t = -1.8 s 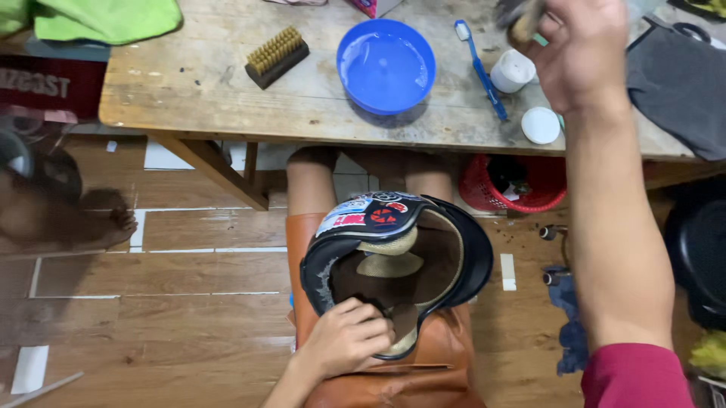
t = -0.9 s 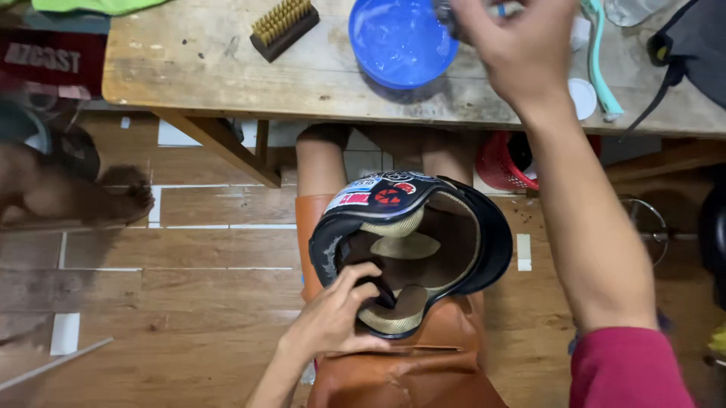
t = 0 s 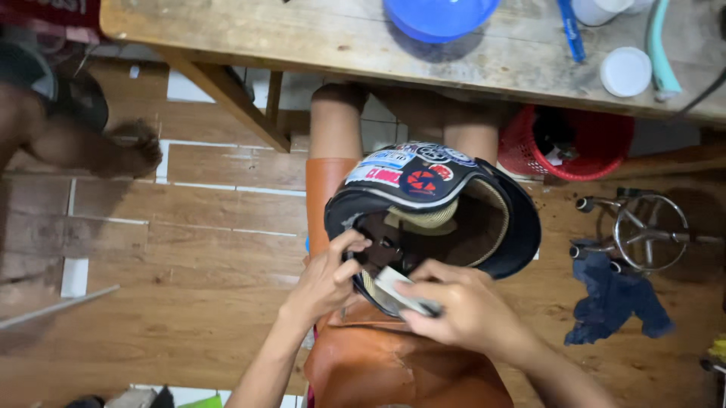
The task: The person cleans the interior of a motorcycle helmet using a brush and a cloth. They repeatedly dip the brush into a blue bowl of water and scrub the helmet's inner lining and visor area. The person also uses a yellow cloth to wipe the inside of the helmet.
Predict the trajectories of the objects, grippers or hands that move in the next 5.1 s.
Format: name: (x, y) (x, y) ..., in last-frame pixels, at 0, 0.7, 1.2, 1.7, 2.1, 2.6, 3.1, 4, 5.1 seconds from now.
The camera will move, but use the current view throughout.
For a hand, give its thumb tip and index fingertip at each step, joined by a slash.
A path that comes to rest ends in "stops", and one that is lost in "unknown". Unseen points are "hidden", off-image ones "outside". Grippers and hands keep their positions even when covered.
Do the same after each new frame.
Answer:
wooden block brush with dark bristles: (406, 291) (398, 270) (428, 281) (401, 281) (389, 275) (459, 262) outside (531, 249) hidden
left hand: (376, 312)/(355, 276) (372, 308)/(361, 265) (350, 293)/(359, 268) (359, 302)/(359, 273) (368, 298)/(363, 277) (426, 270)/(399, 254) (411, 268)/(415, 217) (404, 221)/(420, 224) (386, 215)/(405, 225)
right hand: (404, 319)/(394, 297) (408, 294)/(396, 277) (419, 307)/(424, 287) (403, 305)/(396, 288) (391, 297)/(392, 291) (458, 285)/(459, 244) outside (517, 289)/(586, 234) (419, 240)/(435, 234)

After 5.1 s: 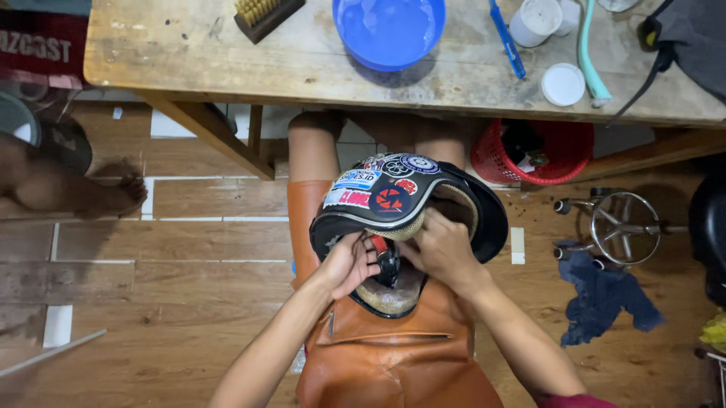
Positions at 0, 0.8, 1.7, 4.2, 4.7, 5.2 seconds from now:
wooden block brush with dark bristles: hidden hidden (393, 271) (472, 43) stops
gray and yellow cloth: (692, 45) (692, 45) (692, 45) (438, 168) (423, 174) (664, 114)
left hand: (365, 231)/(384, 239) (373, 243)/(393, 249) (350, 229)/(350, 249) unknown
right hand: (396, 252)/(411, 246) (403, 250)/(400, 252) (409, 284)/(392, 254) (410, 164)/(405, 175) (411, 219)/(400, 208) (622, 193)/(645, 158)

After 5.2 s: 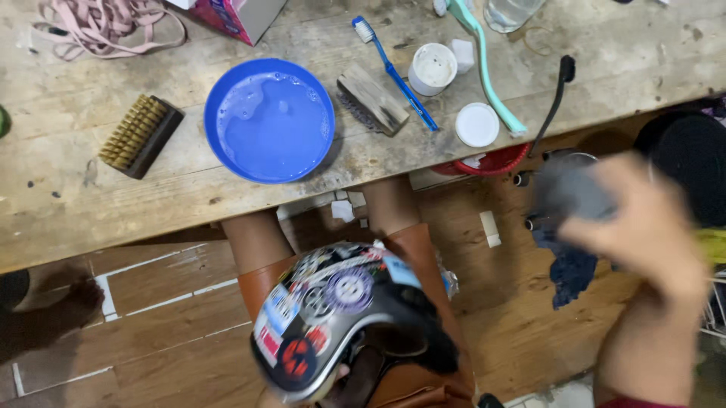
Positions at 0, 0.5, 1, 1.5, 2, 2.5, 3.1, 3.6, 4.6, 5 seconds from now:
black sticker-covered motorcycle helmet: hidden (366, 316) (369, 307) (364, 313) (365, 291) (361, 284) (362, 303) (366, 306) (372, 304) (375, 298)
black toothbrush: (554, 104) (555, 97) (335, 122) (304, 116) (378, 370) (389, 357) (389, 377) (376, 375) (389, 379) (402, 380)
gray and yellow cloth: (571, 193) (633, 85) stops
right hand: (559, 233)/(571, 189) (557, 103)/(571, 106) (362, 125)/(349, 124) (315, 132)/(318, 121) (383, 386)/(386, 386) (404, 375)/(398, 374) (391, 396)/(407, 401) (384, 389)/(400, 385) (402, 390)/(412, 391) (413, 393)/(422, 396)

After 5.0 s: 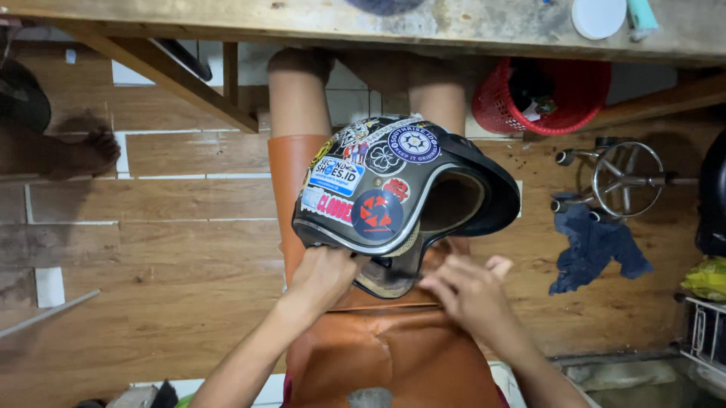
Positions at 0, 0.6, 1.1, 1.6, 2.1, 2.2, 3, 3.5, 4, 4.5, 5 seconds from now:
black toothbrush: (415, 275) (435, 241) (443, 270) outside outside outside (428, 266) (428, 261) (428, 254) (414, 271) (421, 261)
left hand: (348, 292)/(362, 268) (350, 288)/(367, 267) (386, 294)/(367, 261) (399, 258)/(391, 237) (388, 245)/(388, 234) (384, 241)/(386, 236) (390, 257)/(392, 245) (388, 265)/(389, 247) (389, 263)/(389, 234) (389, 263)/(390, 244) (389, 265)/(385, 248)
right hand: (429, 283)/(435, 290) (437, 256)/(449, 267) (462, 274)/(464, 272) outside outside (491, 8)/(503, 15) (441, 270)/(442, 271) (431, 268)/(432, 265) (439, 263)/(441, 265) (430, 273)/(431, 274) (438, 265)/(438, 265)

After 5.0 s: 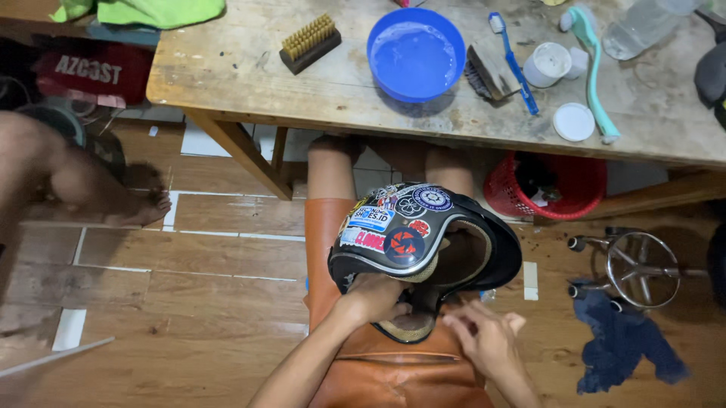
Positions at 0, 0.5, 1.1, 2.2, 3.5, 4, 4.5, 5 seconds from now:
black toothbrush: (439, 315) (461, 304) (430, 38) (479, 60) (448, 315) (454, 315) (447, 312) hidden
left hand: (409, 316)/(406, 301) (411, 315)/(407, 298) (402, 325)/(405, 289) (392, 311)/(396, 291) (401, 317)/(401, 289) (416, 320)/(411, 284) (414, 321)/(407, 287) (411, 317)/(407, 285)
right hand: (455, 320)/(455, 321) (472, 314)/(472, 315) (442, 45)/(441, 49) (492, 74)/(495, 77) (451, 324)/(451, 322) (455, 326)/(456, 325) (452, 323)/(454, 329) (443, 320)/(451, 329)

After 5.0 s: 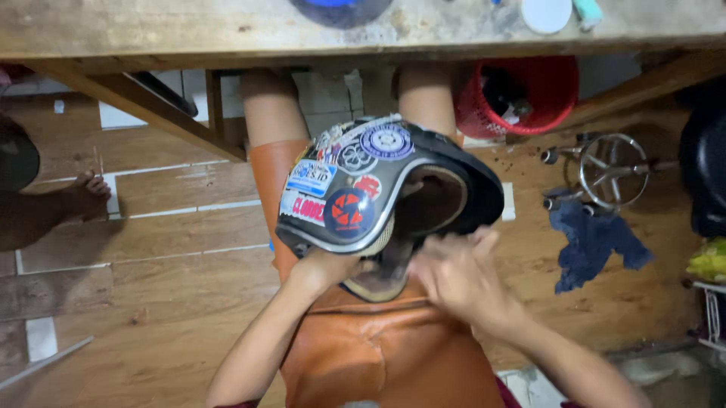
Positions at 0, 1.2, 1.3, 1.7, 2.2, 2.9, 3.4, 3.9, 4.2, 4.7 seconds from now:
black sticker-covered motorcycle helmet: (389, 201) (385, 187) (385, 183) (384, 180) (386, 182) (387, 183) (392, 186) (390, 193) stops
black toothbrush: hidden (532, 98) (507, 2) outside outside (397, 260) (396, 264) (414, 265) (409, 262) hidden
left hand: (382, 274)/(374, 240) (388, 253)/(376, 223) (387, 250)/(377, 217) (385, 245)/(371, 222) (384, 273)/(360, 244) (363, 283)/(352, 248) (366, 281)/(357, 269) (369, 280)/(358, 270) (370, 284)/(358, 273) (365, 277)/(356, 263)
right hand: (416, 272)/(426, 279) (548, 102)/(549, 74) (520, 18)/outside outside outside (412, 262)/(417, 265) (406, 264)/(414, 269) (423, 263)/(432, 265) (434, 255)/(436, 257) (423, 259)/(425, 262)

